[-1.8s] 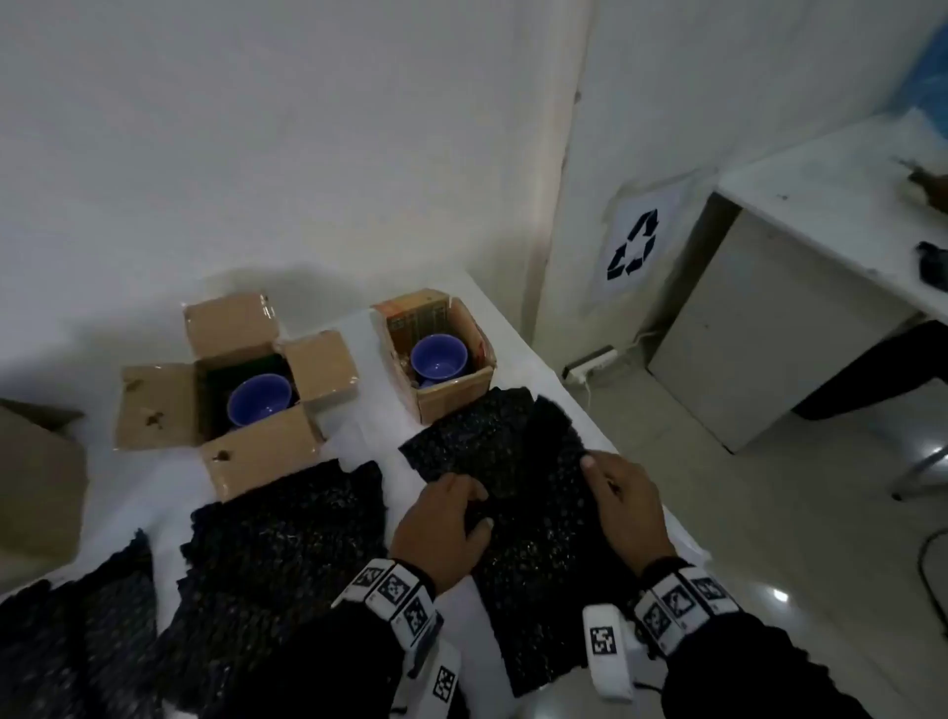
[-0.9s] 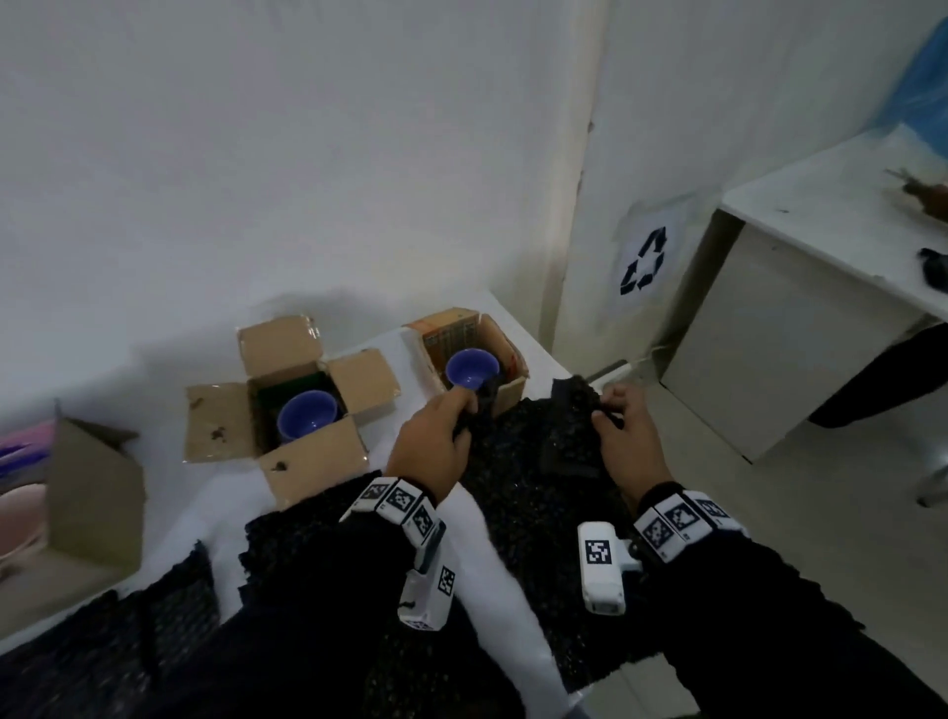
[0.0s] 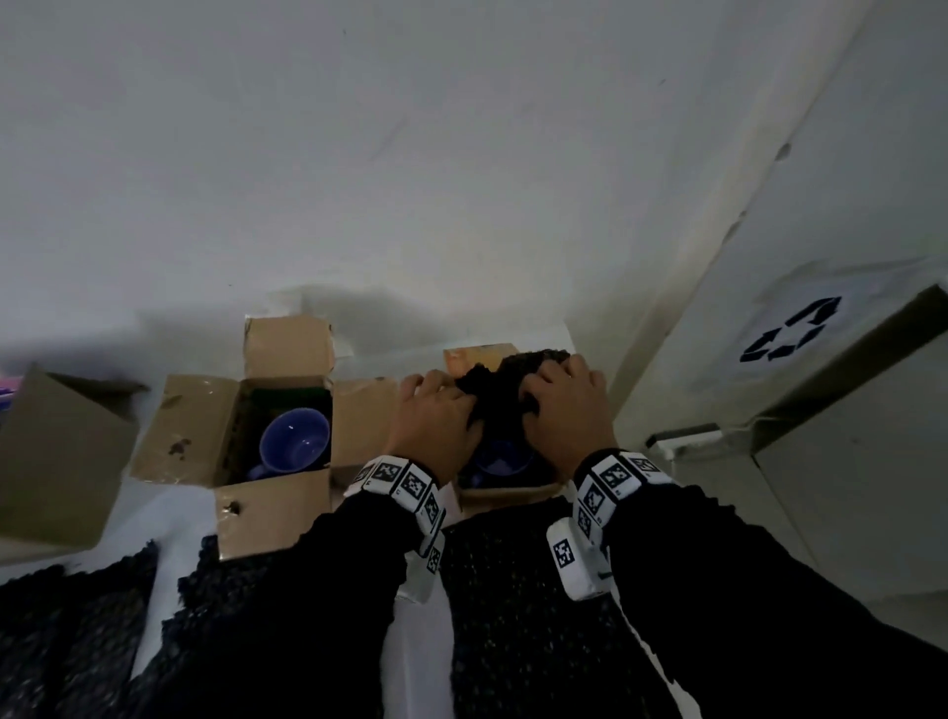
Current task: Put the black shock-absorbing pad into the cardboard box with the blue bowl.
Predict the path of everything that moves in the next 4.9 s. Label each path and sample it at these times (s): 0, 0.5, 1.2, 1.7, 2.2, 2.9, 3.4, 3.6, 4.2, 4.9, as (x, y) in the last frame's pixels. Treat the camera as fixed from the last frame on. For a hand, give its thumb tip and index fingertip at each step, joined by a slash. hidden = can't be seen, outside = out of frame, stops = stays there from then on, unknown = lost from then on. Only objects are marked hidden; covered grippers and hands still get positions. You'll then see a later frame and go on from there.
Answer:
black bubble-wrap pad: hidden hidden hidden hidden (539, 592) (560, 615) (583, 560) (582, 518) (476, 497) (480, 483)
left hand: (479, 421)/(470, 419) (472, 412)/(482, 382) (468, 422)/(461, 424) (474, 450)/(461, 448) (494, 638)/(504, 586) (527, 701)/(527, 647) (486, 592)/(509, 570) (496, 570)/(467, 544) (433, 492)/(446, 467) (432, 486)/(444, 463)
right hand: (531, 416)/(530, 405) (536, 398)/(531, 375) (534, 416)/(528, 403) (530, 444)/(527, 435) outside/(563, 652) (640, 630)/(653, 628) (663, 559)/(636, 552) (636, 491)/(614, 492) (538, 496)/(533, 492) (528, 447)/(528, 476)

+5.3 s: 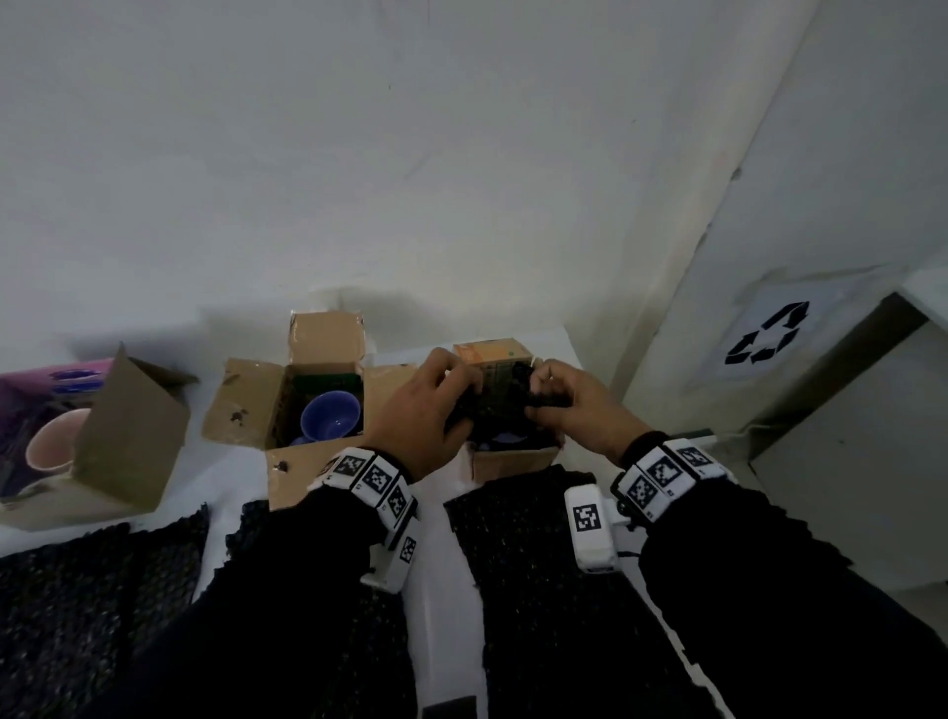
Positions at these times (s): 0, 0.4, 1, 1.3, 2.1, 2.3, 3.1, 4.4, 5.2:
black bubble-wrap pad: (501, 397) (503, 446) (495, 438) (491, 441) (501, 448) (502, 451) hidden hidden hidden
black bubble-wrap pad: hidden hidden hidden hidden hidden hidden (535, 515) (532, 470) (533, 400)
left hand: (467, 418)/(475, 391) (482, 441)/(486, 438) (491, 445)/(467, 449) (485, 453)/(485, 433) (458, 475)/(471, 463) (449, 477)/(468, 473) (492, 513)/(497, 446) (492, 466)/(486, 457) (515, 374)/(529, 367)
right hand: (531, 413)/(537, 395) (519, 452)/(516, 452) (506, 444)/(516, 449) (504, 448)/(501, 433) (529, 457)/(533, 463) (536, 464)/(529, 463) (553, 551)/(574, 515) (556, 484)/(585, 472) (568, 444)/(551, 418)

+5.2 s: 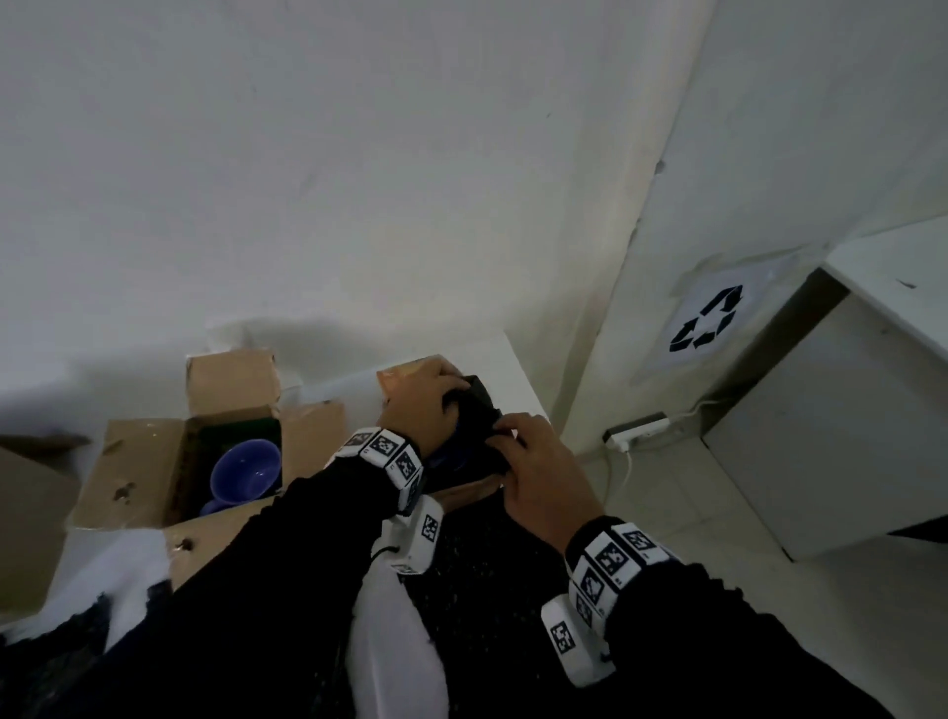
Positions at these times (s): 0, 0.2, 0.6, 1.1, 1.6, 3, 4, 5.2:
black bubble-wrap pad: (472, 427) (460, 433) (456, 434) (464, 428) (474, 448) (484, 445) stops
black bubble-wrap pad: hidden hidden hidden hidden hidden hidden (495, 563) (497, 536)
left hand: (450, 401)/(466, 390) (445, 424)/(447, 426) (441, 426)/(433, 430) (429, 480)/(421, 480) (485, 519)/(479, 473) (477, 502)/(466, 519) (456, 525)/(470, 483) (502, 622)/(476, 555)
right hand: (513, 474)/(493, 447) (477, 484)/(479, 464) (464, 484)/(469, 470) (460, 454)/(478, 462) (479, 435)/(455, 428) (517, 435)/(488, 432) (530, 475)/(532, 466) (530, 516)/(528, 509)

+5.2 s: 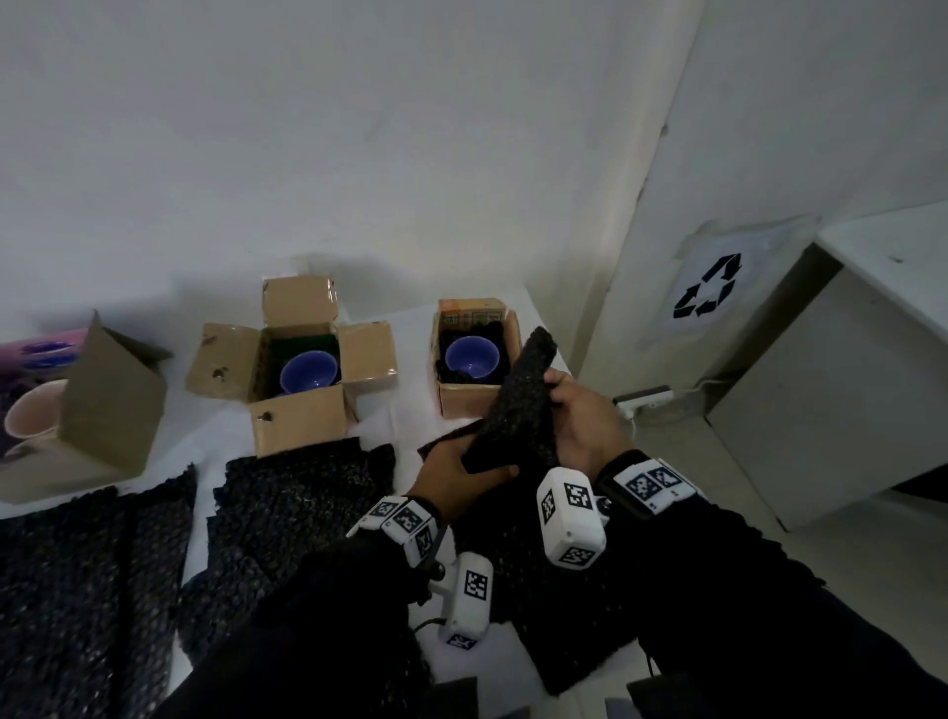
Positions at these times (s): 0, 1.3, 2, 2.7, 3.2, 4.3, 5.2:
black bubble-wrap pad: (517, 412) (466, 352) (453, 362) (456, 362) (453, 364) (458, 379) (455, 374)
left hand: (520, 468)/(498, 435) (438, 367)/(444, 352) (466, 392)/(446, 383) (451, 379)/(442, 385) (448, 376)/(432, 368) (421, 367)/(440, 336) (439, 393)/(450, 388)
right hand: (545, 395)/(543, 384) (492, 334)/(489, 330) (463, 347)/(447, 347) (462, 345)/(443, 342) (456, 355)/(447, 345) (474, 369)/(456, 364) (475, 373)/(496, 392)

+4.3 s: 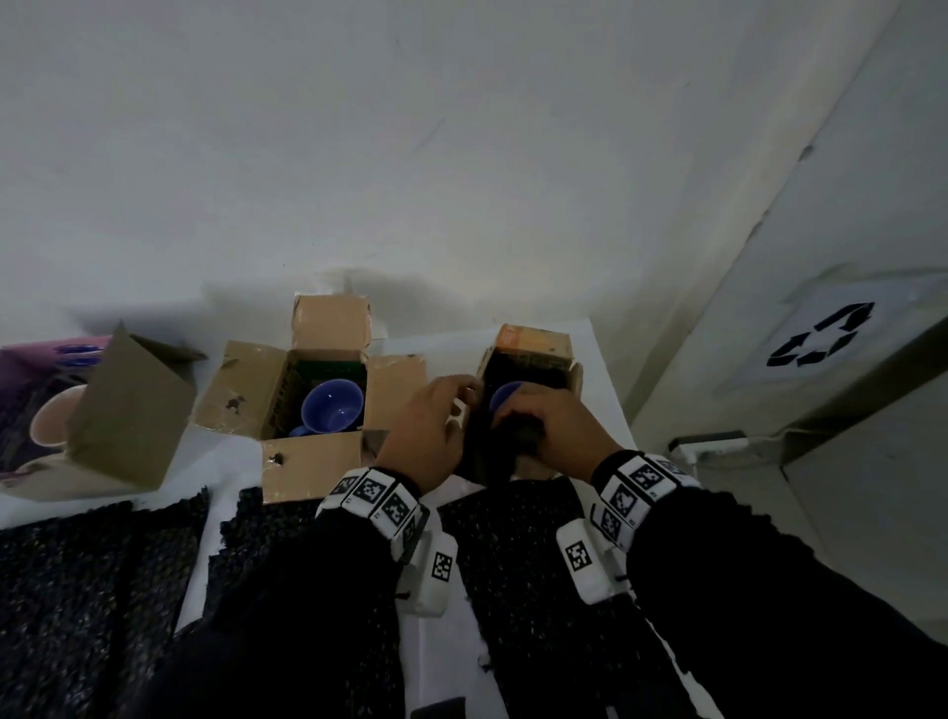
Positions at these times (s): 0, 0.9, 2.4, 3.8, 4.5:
small cardboard box with blue bowl: (527, 397) (515, 395) (509, 389) (511, 386) (514, 394)
left hand: (452, 424)/(479, 390) (472, 450)/(484, 445) (491, 407)/(482, 415) (483, 466)/(485, 460) (493, 456)/(495, 456)
right hand: (515, 432)/(494, 424) (515, 441)/(539, 459) (551, 465)/(522, 450) (523, 420)/(521, 419) (527, 442)/(550, 447)

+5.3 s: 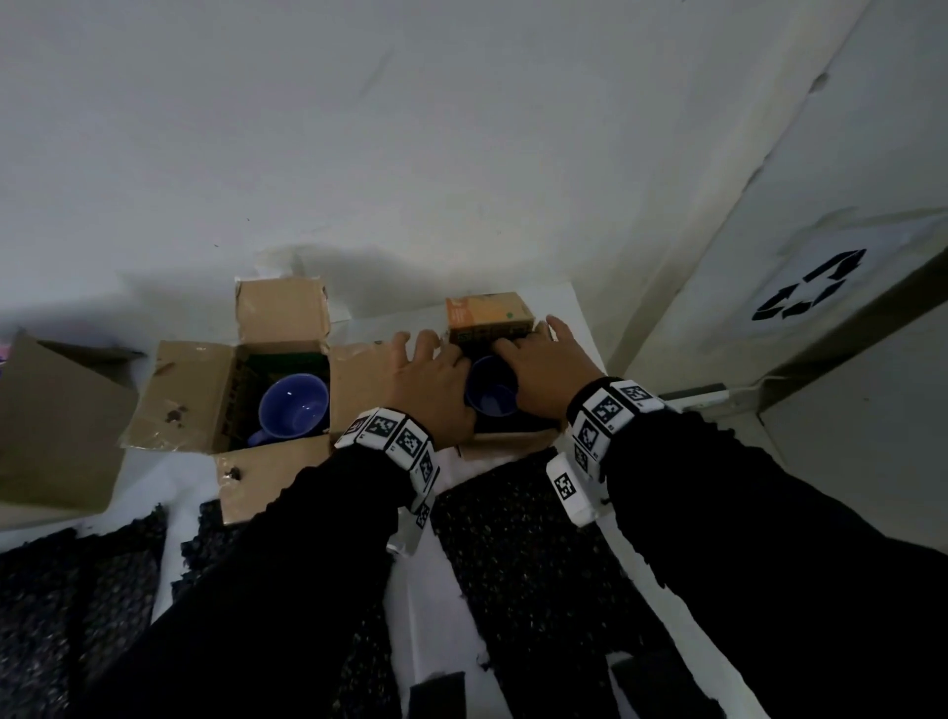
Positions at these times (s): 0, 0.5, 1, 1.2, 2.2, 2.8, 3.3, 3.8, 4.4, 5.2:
black pad with smooth backing: (536, 571) (536, 571) (537, 579) (531, 544) (500, 300) (494, 362) (496, 372) (498, 372) (492, 369) (498, 383)
small cardboard box with blue bowl: (499, 377) (520, 475) (520, 622) stops
left hand: (469, 399)/(464, 366) (501, 471)/(486, 421) (493, 530)/(454, 449) (480, 496)/(451, 471) (463, 359)/(463, 327) (470, 450)/(476, 436) (462, 453)/(465, 432) (470, 494)/(465, 472) (471, 467)/(477, 465) (459, 432)/(464, 395)
right hand: (514, 386)/(503, 353) (580, 480)/(598, 456) (556, 532)/(584, 527) (547, 514)/(563, 471) (570, 354)/(574, 336) (532, 432)/(523, 427) (534, 454)/(533, 442) (534, 499)/(538, 481) (505, 465)/(533, 470) (556, 447)/(548, 431)

